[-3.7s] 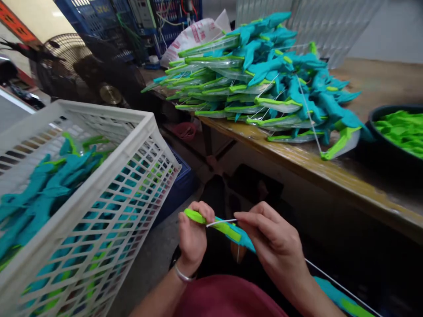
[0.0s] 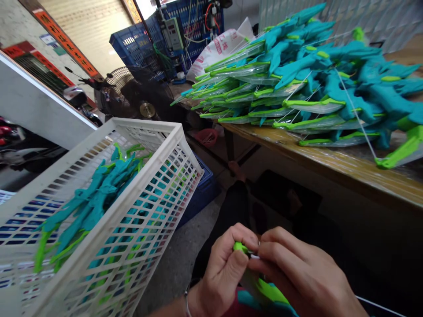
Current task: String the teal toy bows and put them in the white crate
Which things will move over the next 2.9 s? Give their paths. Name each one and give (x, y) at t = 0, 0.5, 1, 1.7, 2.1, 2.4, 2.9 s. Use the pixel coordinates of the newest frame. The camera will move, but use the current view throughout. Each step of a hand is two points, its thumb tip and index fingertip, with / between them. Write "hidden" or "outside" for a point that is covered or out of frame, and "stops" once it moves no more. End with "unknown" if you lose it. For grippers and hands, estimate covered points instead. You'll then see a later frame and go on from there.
teal and green toy bow: (272, 299) (265, 297) (264, 294) (265, 295) (259, 294) (260, 295) (268, 303)
white bow string: (254, 254) (253, 248) (255, 237) (251, 239) (251, 257) (250, 257) (250, 251)
left hand: (244, 251)/(258, 253) (244, 240)/(249, 251) (249, 237)/(250, 241) (247, 235)/(249, 245) (249, 238)/(247, 246) (247, 236)/(247, 247) (248, 232)/(246, 244)
right hand: (257, 257)/(257, 265) (261, 257)/(250, 264) (269, 251)/(256, 245) (262, 247)/(251, 241) (260, 251)/(249, 242) (263, 249)/(249, 241) (262, 242)/(254, 240)

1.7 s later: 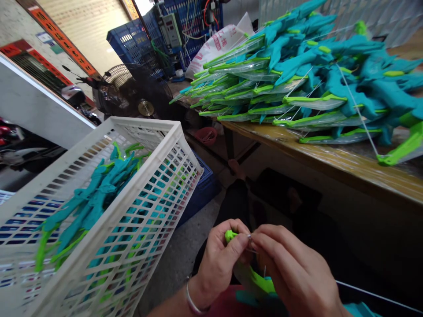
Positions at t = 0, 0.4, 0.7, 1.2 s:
white bow string: (251, 238) (250, 256) (250, 256) (250, 250)

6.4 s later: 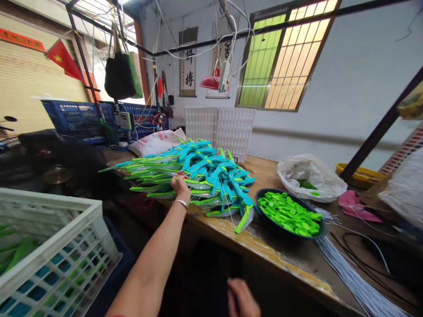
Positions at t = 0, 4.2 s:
right hand: (233, 288)/(232, 276) outside

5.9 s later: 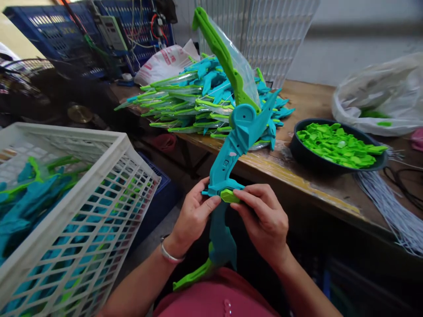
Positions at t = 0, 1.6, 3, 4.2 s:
teal and green toy bow: (220, 188) (220, 199) (167, 168) (157, 198)
small green plastic cap: (229, 196) (226, 204) hidden hidden
left hand: (221, 195)/(220, 178) (225, 203)/(216, 194) (142, 155)/(177, 153) (127, 182)/(169, 180)
right hand: (234, 202)/(232, 192) (224, 208)/(228, 200) unknown

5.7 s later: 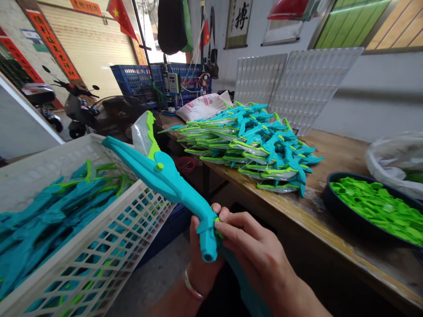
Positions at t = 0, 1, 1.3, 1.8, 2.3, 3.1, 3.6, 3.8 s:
teal and green toy bow: (208, 231) (215, 233) (218, 235) (213, 217) (227, 243) (244, 277) (246, 314) outside
white bow string: hidden hidden hidden hidden hidden outside outside (289, 287)
small green plastic cap: hidden hidden hidden hidden hidden (248, 278) outside outside
small green plastic cap: (217, 225) (225, 228) (228, 229) (221, 215) hidden hidden hidden hidden
left hand: (194, 215)/(215, 210) (202, 216)/(219, 215) (207, 219)/(224, 219) (205, 202)/(223, 206) unknown
right hand: (228, 240)/(213, 229) (214, 251)/(229, 230) (220, 258)/(224, 231) (234, 256)/(236, 232) outside (367, 291)/(363, 297) (258, 307)/(249, 308) (291, 263)/(284, 256)

